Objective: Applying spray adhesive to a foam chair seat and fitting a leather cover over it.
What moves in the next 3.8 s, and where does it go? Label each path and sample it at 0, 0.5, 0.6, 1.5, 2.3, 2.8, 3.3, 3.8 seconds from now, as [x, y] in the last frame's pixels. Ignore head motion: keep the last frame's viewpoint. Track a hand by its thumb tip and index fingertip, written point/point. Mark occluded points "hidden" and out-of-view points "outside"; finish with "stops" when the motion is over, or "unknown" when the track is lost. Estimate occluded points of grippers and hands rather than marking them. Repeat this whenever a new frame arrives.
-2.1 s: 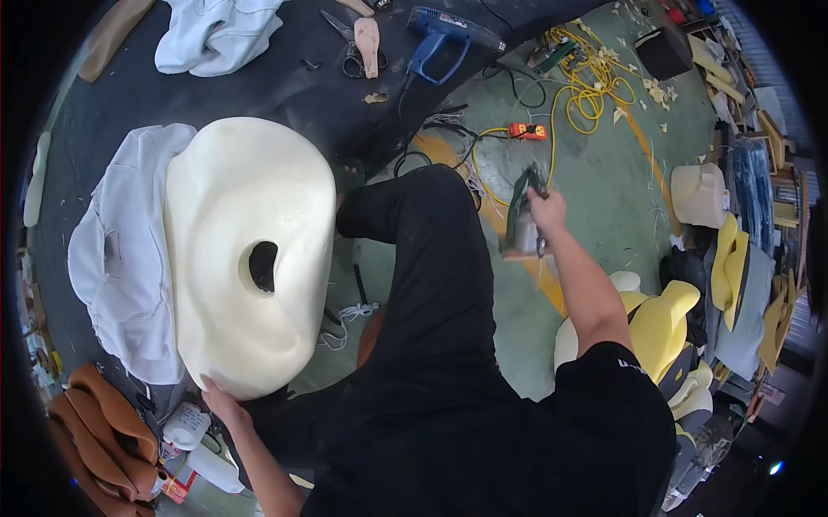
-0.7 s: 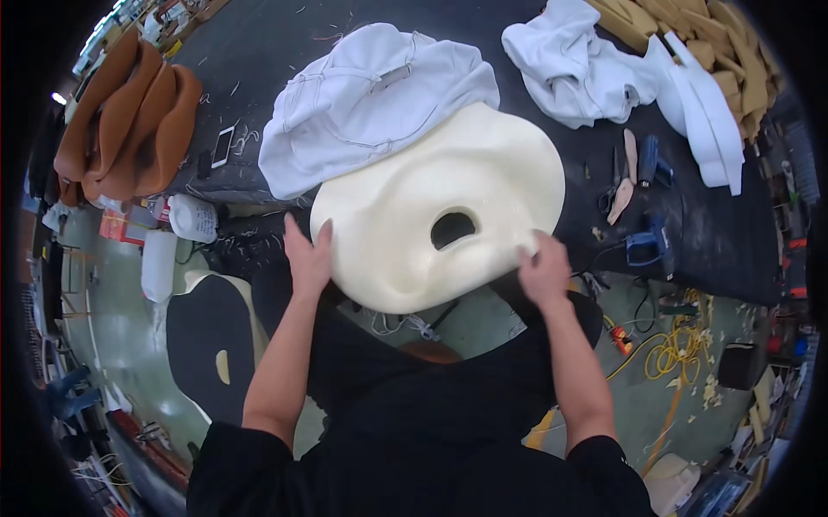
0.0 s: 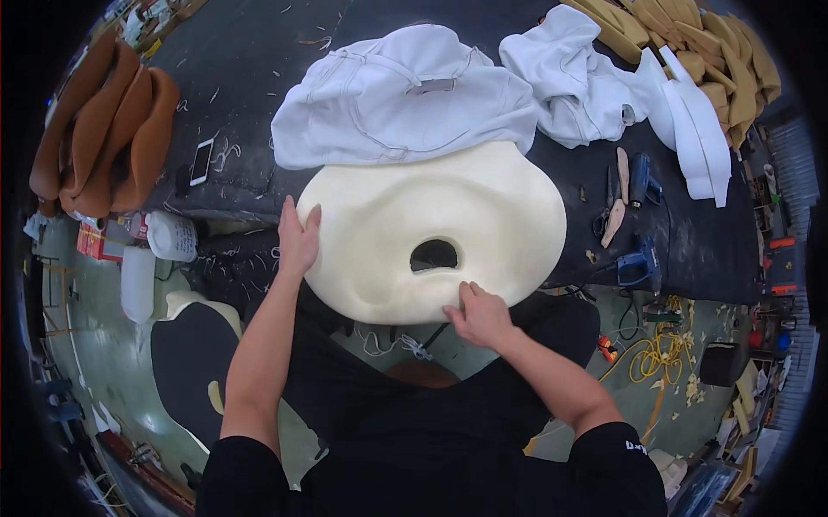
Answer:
orange leather seat cover with white lining: [404, 101] [416, 100] [413, 95] [412, 112] [431, 118] [439, 191] [423, 193] [427, 183]
left hand: [317, 208]/[289, 196] [371, 168]/[366, 149] [367, 164]/[365, 150] [287, 91]/[289, 99] [281, 134]/[281, 146] [283, 232]/[284, 250] [289, 218]/[296, 233] [287, 222]/[293, 238]
right hand: [448, 310]/[466, 294] [463, 143]/[463, 138] [466, 130]/[468, 132] [516, 100]/[510, 71] [575, 145]/[569, 140] [550, 242]/[557, 236] [565, 206]/[581, 203] [425, 179]/[449, 155]

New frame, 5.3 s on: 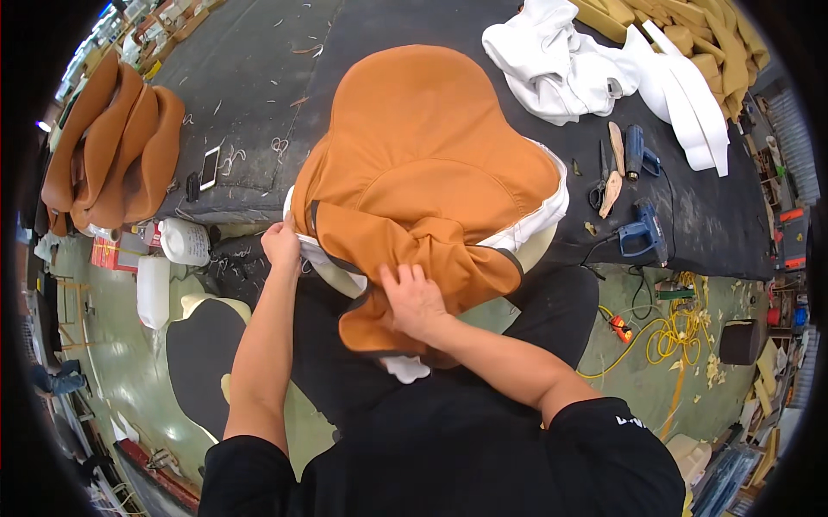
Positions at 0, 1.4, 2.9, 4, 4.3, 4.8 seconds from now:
cream foam chair seat: [339, 277] [339, 277] [538, 227] hidden hidden [530, 270]
orange leather seat cover with white lining: [424, 194] [422, 192] [425, 175] [421, 193] [433, 184] [429, 191]
left hand: [287, 212]/[294, 223] [277, 223]/[286, 234] [293, 213]/[310, 205] [282, 211]/[288, 228] [287, 212]/[279, 233] [282, 202]/[292, 218]
right hand: [391, 303]/[390, 266] [559, 201]/[561, 215] [552, 144]/[533, 132] [564, 213]/[558, 217] [568, 212]/[568, 219] [557, 211]/[564, 223]

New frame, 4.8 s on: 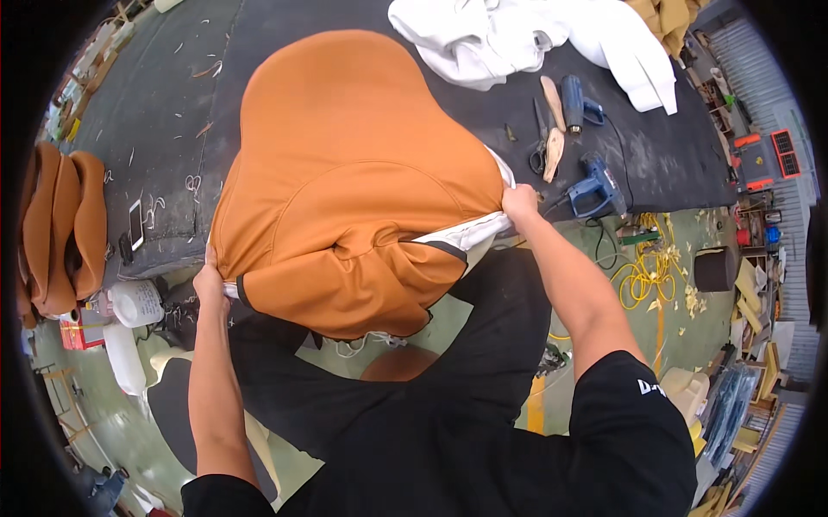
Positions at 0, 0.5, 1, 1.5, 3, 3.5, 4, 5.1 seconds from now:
cream foam chair seat: [479, 253] [476, 244] [369, 278] [285, 305] [296, 307] [298, 302] [294, 303] [318, 286]
orange leather seat cover with white lining: [352, 191] [351, 190] [350, 194] [355, 192] [346, 191] [356, 185] [338, 187] [344, 172]
left hand: [207, 244]/[223, 256] [206, 244]/[220, 262] [201, 247]/[216, 263] [214, 240]/[225, 257] [229, 269]/[238, 271] [233, 260]/[241, 262] [233, 262]/[252, 254] [243, 260]/[253, 252]
right hand: [500, 179]/[510, 189] [503, 181]/[499, 190] [498, 197]/[502, 210] [509, 194]/[507, 209] [506, 187]/[502, 194] [506, 183]/[505, 190] [327, 330]/[316, 302] [326, 369]/[320, 350]

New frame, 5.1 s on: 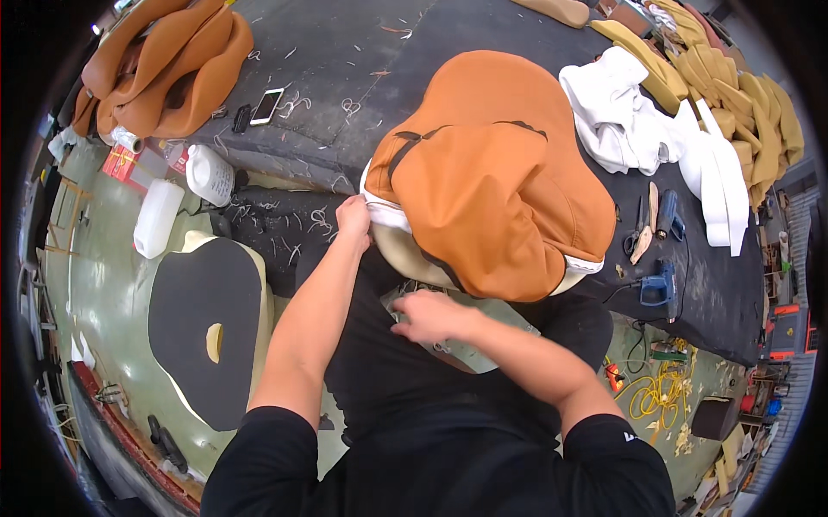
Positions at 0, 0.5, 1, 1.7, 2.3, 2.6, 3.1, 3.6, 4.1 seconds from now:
cream foam chair seat: [411, 258] [454, 268] [462, 267] [512, 276] hidden hidden hidden [528, 308] [538, 320]
orange leather seat cover with white lining: [489, 178] [510, 166] [520, 168] [516, 159] [524, 183] [518, 181] [533, 179] [553, 187] [562, 206]
left hand: [361, 196]/[371, 196] [410, 219]/[412, 219] [435, 192]/[435, 212] [433, 200]/[431, 215] [430, 199]/[440, 210] [430, 203]/[438, 216] [419, 202]/[439, 209] [467, 200]/[461, 222] [503, 309]/[505, 247]
right hand: [403, 323]/[404, 304] [459, 243]/[468, 227] [473, 260]/[479, 233] [539, 171]/[561, 166] [461, 261]/[478, 265] [474, 269]/[486, 255] [475, 271]/[484, 261] [554, 319]/[584, 285] [576, 319]/[591, 323]

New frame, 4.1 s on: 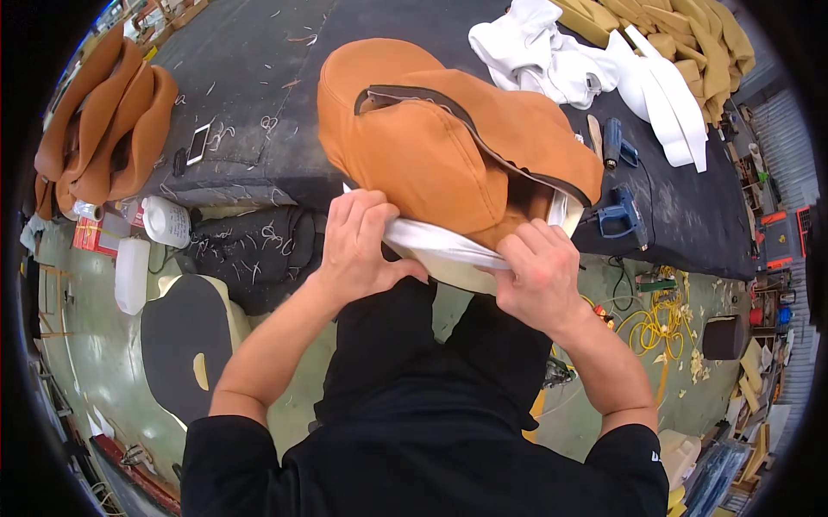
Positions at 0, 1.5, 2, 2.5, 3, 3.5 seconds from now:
cream foam chair seat: [453, 273] [526, 197] [531, 138] [436, 206] [493, 231] [498, 226]
orange leather seat cover with white lining: [446, 153] [490, 112] [498, 72] [446, 116] [394, 156] [396, 155]
left hand: [422, 270]/[395, 208] [381, 98]/[396, 114] [395, 70]/[410, 76] [321, 144]/[328, 152] [360, 263]/[309, 221] [348, 260]/[316, 226]
right hand: [498, 263]/[510, 263] [593, 224]/[605, 209] [617, 175]/[626, 166] [540, 211]/[544, 206] [388, 331]/[380, 302] [535, 152]/[524, 113]

